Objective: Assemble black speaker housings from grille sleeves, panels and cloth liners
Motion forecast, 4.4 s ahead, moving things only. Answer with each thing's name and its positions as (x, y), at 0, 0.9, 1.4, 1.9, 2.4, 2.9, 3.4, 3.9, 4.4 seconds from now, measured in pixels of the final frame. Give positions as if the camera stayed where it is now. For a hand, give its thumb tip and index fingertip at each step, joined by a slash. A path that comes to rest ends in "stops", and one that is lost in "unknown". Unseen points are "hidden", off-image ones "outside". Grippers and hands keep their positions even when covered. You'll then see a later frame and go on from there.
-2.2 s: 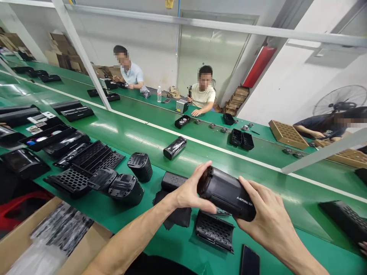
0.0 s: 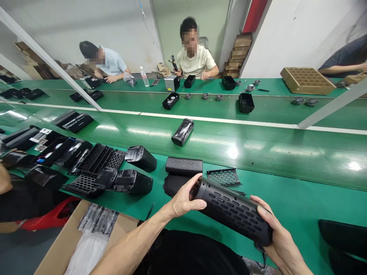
black speaker housing with grille: (231, 210) (238, 210) (263, 213) (286, 177) (280, 180) (246, 187) (246, 174) (246, 146) (259, 149)
left hand: (206, 205)/(202, 174) (209, 188)/(209, 171) (238, 198)/(239, 175) (204, 186)/(199, 179) (220, 172)/(215, 167) (223, 165)/(222, 158) (226, 160)/(221, 154) (196, 177)/(195, 183) (188, 187)/(188, 189)
right hand: (258, 203)/(252, 195) (262, 221)/(260, 210) (293, 245)/(251, 199) (279, 184)/(299, 175) (291, 179)/(278, 183) (282, 182)/(249, 183) (266, 183)/(262, 181) (258, 148)/(259, 152) (244, 167)/(246, 169)

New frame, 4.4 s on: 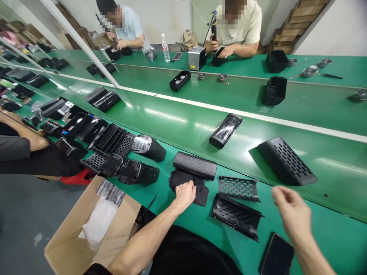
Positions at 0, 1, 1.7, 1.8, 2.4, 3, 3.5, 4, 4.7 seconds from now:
black perforated grille panel: (238, 188) (238, 188) (240, 189) (244, 187) (239, 220) (234, 228) (233, 228) (233, 225) (233, 214)
black cloth liner: (189, 187) (228, 190) (240, 190) (244, 187) (236, 220) (232, 225) (231, 227) (232, 223) (232, 214)
left hand: (195, 188)/(194, 190) (187, 188)/(189, 188) (200, 191)/(199, 195) (206, 191)/(205, 193) (219, 197)/(215, 186) (210, 198)/(211, 189) (207, 202)/(209, 188) (208, 199)/(211, 186) (208, 189)/(211, 180)
right hand: (273, 187)/(273, 188) (236, 186)/(240, 195) (258, 181)/(260, 184) (264, 183)/(268, 186) (272, 225)/(272, 216) (271, 237)/(269, 224) (273, 234)/(268, 221) (275, 229)/(269, 219) (272, 216)/(267, 208)

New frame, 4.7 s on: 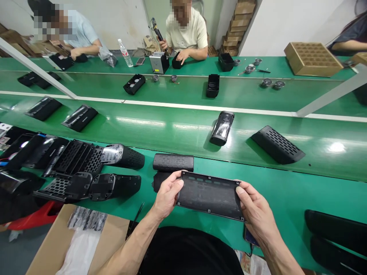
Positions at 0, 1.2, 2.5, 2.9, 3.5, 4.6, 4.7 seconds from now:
black speaker body: (222, 128) (222, 128) hidden (190, 168) (190, 171) (206, 183) (203, 195)
black perforated grille panel: (209, 196) (188, 174) (176, 158) (168, 186) (176, 192) hidden hidden
black cloth liner: (209, 196) (189, 177) (187, 158) hidden hidden hidden hidden
left hand: (184, 180)/(187, 171) (172, 181)/(191, 165) (170, 154)/(193, 141) (170, 177)/(198, 153) (174, 170)/(191, 147) unknown
right hand: (236, 186)/(234, 182) (233, 162)/(225, 161) unknown

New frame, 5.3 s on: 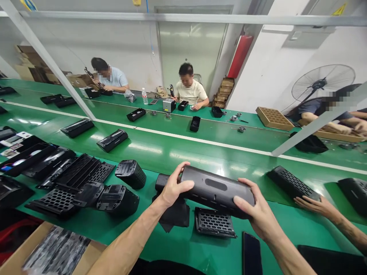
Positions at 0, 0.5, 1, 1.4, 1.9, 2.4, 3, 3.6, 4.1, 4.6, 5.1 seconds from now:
black speaker body: (217, 190) (217, 208) (223, 199) (227, 169) (237, 168) stops
black perforated grille panel: (215, 205) (216, 207) (221, 203) (228, 168) (240, 169) stops
black cloth liner: hidden hidden hidden (176, 204) (172, 210) (173, 216) (197, 222) (209, 230) (216, 221) (217, 220) (213, 218)
left hand: (193, 180)/(190, 164) (196, 185)/(196, 192) (202, 189)/(197, 181) (186, 197)/(185, 202) (165, 212)/(162, 206) (172, 209)/(167, 215) (189, 212)/(186, 210) (206, 218)/(210, 222) (205, 217)/(204, 219) (203, 216)/(199, 216) (197, 207)/(193, 211)
right hand: (236, 194)/(238, 179) (236, 206)/(233, 198) (240, 202)/(234, 199) (233, 177)/(235, 179) (235, 179)/(240, 181) (184, 207)/(179, 211) (209, 213)/(210, 220) (223, 218)/(208, 219) (226, 220)/(230, 224) (230, 216)/(232, 221) (230, 217)/(230, 220)

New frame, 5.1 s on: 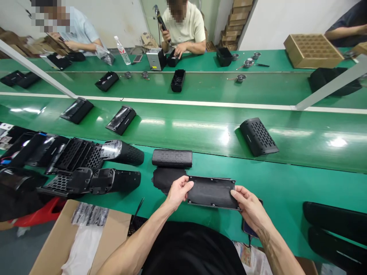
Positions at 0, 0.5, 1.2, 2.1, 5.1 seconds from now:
black speaker body: (121, 120) (121, 120) (121, 120) (121, 120) (166, 109)
black perforated grille panel: (212, 192) (203, 202) (201, 206) (203, 206) hidden
black cloth liner: (212, 192) (203, 204) (199, 209) (203, 209) hidden
left hand: (194, 182)/(191, 185) (181, 191)/(182, 189) (180, 196)/(183, 192) (178, 197)/(182, 190) unknown
right hand: (231, 190)/(232, 190) (224, 191)/(225, 190) (211, 191)/(213, 189) (229, 197)/(229, 195) (181, 104)/(175, 112)

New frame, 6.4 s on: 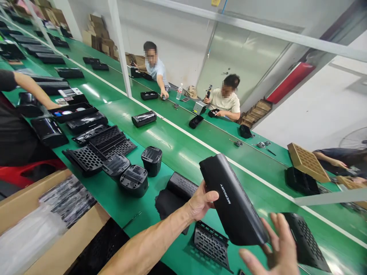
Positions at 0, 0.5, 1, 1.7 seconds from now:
black speaker body: (232, 200) (243, 214) (240, 205) (231, 218)
black perforated grille panel: (222, 209) hidden hidden (227, 230)
left hand: (221, 196)/(222, 180) (217, 197)/(225, 161) (207, 192)/(217, 186) (211, 209)/(207, 181)
right hand: (240, 230)/(272, 206) (253, 243)/(270, 222) (235, 230)/(258, 198) (249, 237)/(254, 216)

